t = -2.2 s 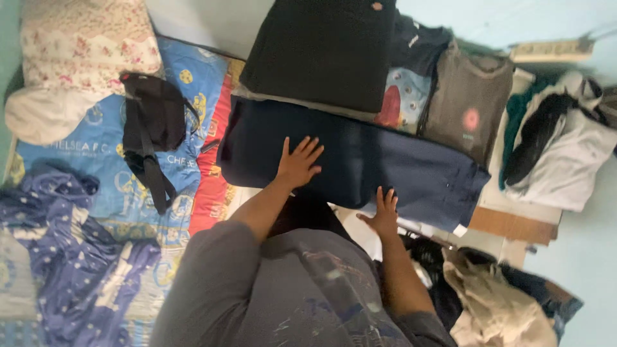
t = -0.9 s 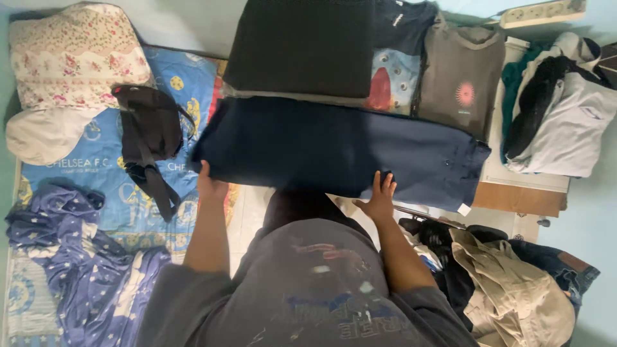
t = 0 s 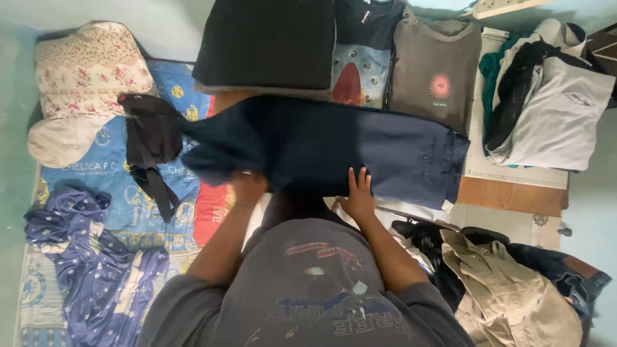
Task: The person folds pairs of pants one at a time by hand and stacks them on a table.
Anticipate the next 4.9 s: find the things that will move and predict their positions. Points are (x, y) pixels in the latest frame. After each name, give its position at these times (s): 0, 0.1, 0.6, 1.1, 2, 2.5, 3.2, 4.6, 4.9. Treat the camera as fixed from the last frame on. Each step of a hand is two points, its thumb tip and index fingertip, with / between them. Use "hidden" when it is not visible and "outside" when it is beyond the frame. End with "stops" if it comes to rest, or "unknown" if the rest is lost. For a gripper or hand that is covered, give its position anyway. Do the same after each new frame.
navy blue pants: (333, 149) (338, 151) (360, 158) (357, 155) (365, 152) (363, 154) (361, 159) (354, 155) (362, 158)
left hand: (263, 165)/(246, 158) (292, 184)/(286, 170) (295, 204)/(300, 181) (299, 175)/(280, 161) (337, 157)/(336, 143) (284, 192)/(274, 162) (265, 192)/(265, 181) (264, 206)/(258, 195) (281, 201)/(284, 185)
right hand: (337, 199)/(352, 168) (339, 192)/(352, 170) (349, 175)/(356, 163) (344, 151)/(367, 148) (338, 151)/(341, 131) (350, 142)/(360, 135) (370, 165)/(376, 168) (290, 100)/(292, 96) (333, 148)/(338, 135)

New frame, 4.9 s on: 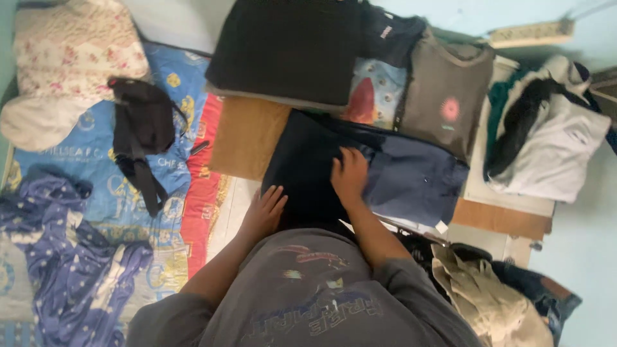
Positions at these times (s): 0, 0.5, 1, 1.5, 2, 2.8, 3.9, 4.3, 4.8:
navy blue pants: (364, 173) (373, 174) (373, 174) (375, 179) (385, 182) (442, 196) (432, 197) (436, 196) (408, 190)
left hand: (280, 211)/(285, 195) (312, 190)/(311, 166) (327, 180)/(329, 161) (310, 173)/(282, 149) (324, 191)/(318, 172) (461, 236)/(463, 205) (426, 191)/(407, 183) (419, 184)/(403, 176) (386, 186)/(379, 173)
right hand: (336, 161)/(343, 149) (363, 183)/(367, 182) (392, 182)/(402, 174) (372, 199)/(379, 181) (377, 197)/(383, 179) (464, 205)/(454, 198) (467, 195)/(469, 191) (461, 208)/(481, 198) (442, 202)/(438, 201)

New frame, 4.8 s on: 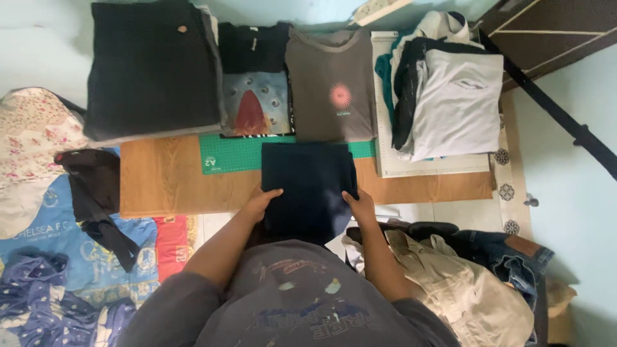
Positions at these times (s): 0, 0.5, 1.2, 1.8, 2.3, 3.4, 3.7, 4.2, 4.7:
navy blue pants: (308, 189) (282, 162) (288, 162) (290, 160) (275, 156) (285, 174) (279, 167) (231, 172) (213, 177)
left hand: (281, 191)/(278, 179) (260, 199)/(265, 202) (246, 188)/(248, 193) (240, 180)/(247, 187) (227, 163)/(232, 168) (253, 173)/(255, 173) (225, 177)/(224, 178) (172, 201)/(156, 194) (129, 196)/(123, 194)
right hand: (343, 193)/(346, 192) (308, 137)/(319, 111) (313, 207)/(325, 206) (313, 210)/(326, 202) (331, 207)/(337, 205) (319, 188)/(324, 182) (246, 202)/(248, 191) (280, 166)/(286, 155) (297, 183)/(308, 176)

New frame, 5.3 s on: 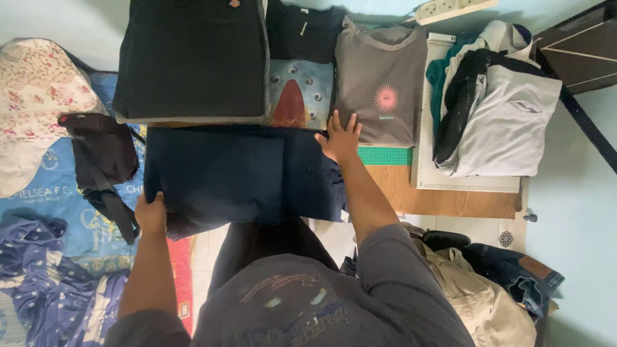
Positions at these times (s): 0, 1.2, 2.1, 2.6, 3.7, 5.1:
navy blue pants: (246, 176) (240, 174) (205, 177) (231, 168) (235, 172) (292, 168)
left hand: (161, 191)/(151, 188) (262, 225)/(257, 219) (114, 175)/(128, 169) (194, 230)/(195, 228) (139, 194)/(130, 190) (261, 206)/(247, 201)
right hand: (317, 136)/(332, 118) (231, 179)/(234, 165) (214, 193)/(217, 172) (220, 188)/(233, 172) (237, 195)/(228, 176) (337, 177)/(340, 163)

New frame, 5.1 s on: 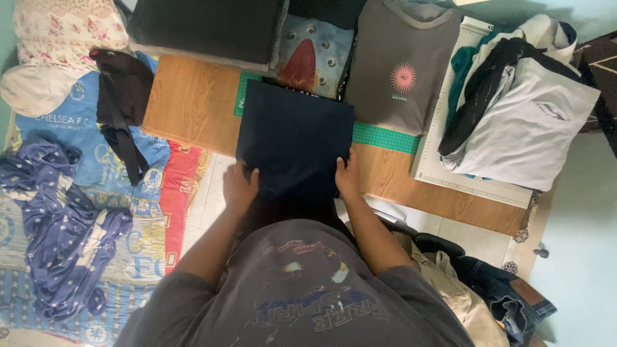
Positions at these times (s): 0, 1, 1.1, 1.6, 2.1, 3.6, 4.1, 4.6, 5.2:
navy blue pants: (294, 140) (293, 144) (293, 145) (291, 149) (294, 152) (359, 105) (343, 125) (341, 127) (344, 130)
left hand: (257, 171)/(244, 164) (269, 166)/(268, 142) (267, 167)/(267, 142) (267, 170)/(264, 143) (261, 141)/(256, 130) (299, 152)/(311, 143) (277, 144)/(266, 126) (277, 133)/(278, 130) (283, 137)/(278, 128)
right hand: (339, 157)/(345, 145) (295, 153)/(307, 135) (299, 151)/(308, 135) (319, 174)/(324, 157) (320, 183)/(326, 176) (412, 152)/(422, 134) (371, 182)/(384, 178) (361, 187)/(370, 187) (362, 187)/(372, 193)

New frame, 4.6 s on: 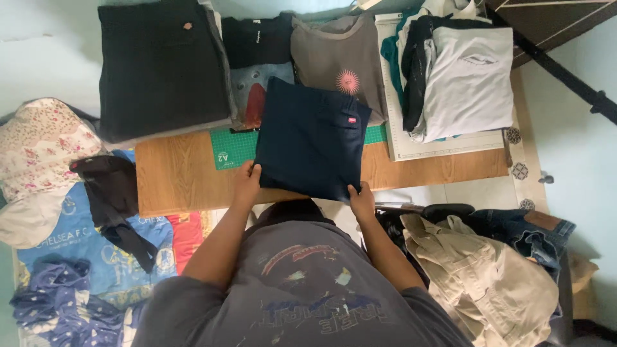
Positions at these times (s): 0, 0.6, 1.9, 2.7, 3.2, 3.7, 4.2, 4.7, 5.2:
navy blue pants: (311, 141) (315, 142) (318, 143) (247, 139) (125, 71) (133, 69) (129, 66) (138, 78) (134, 83)
left hand: (258, 167)/(259, 165) (265, 169)/(258, 163) (285, 148)/(270, 146) (189, 148)/(197, 144) (55, 94)/(77, 95) (95, 127)/(89, 138) (88, 133)/(75, 131) (113, 154)/(111, 157) (95, 155)/(83, 160)
right hand: (350, 185)/(359, 182) (352, 184)/(363, 186) (357, 156)/(371, 158) (304, 147)/(307, 136) (184, 55)/(190, 48) (195, 85)/(215, 71) (194, 86)/(204, 70) (207, 107)/(218, 105) (221, 119)/(228, 123)

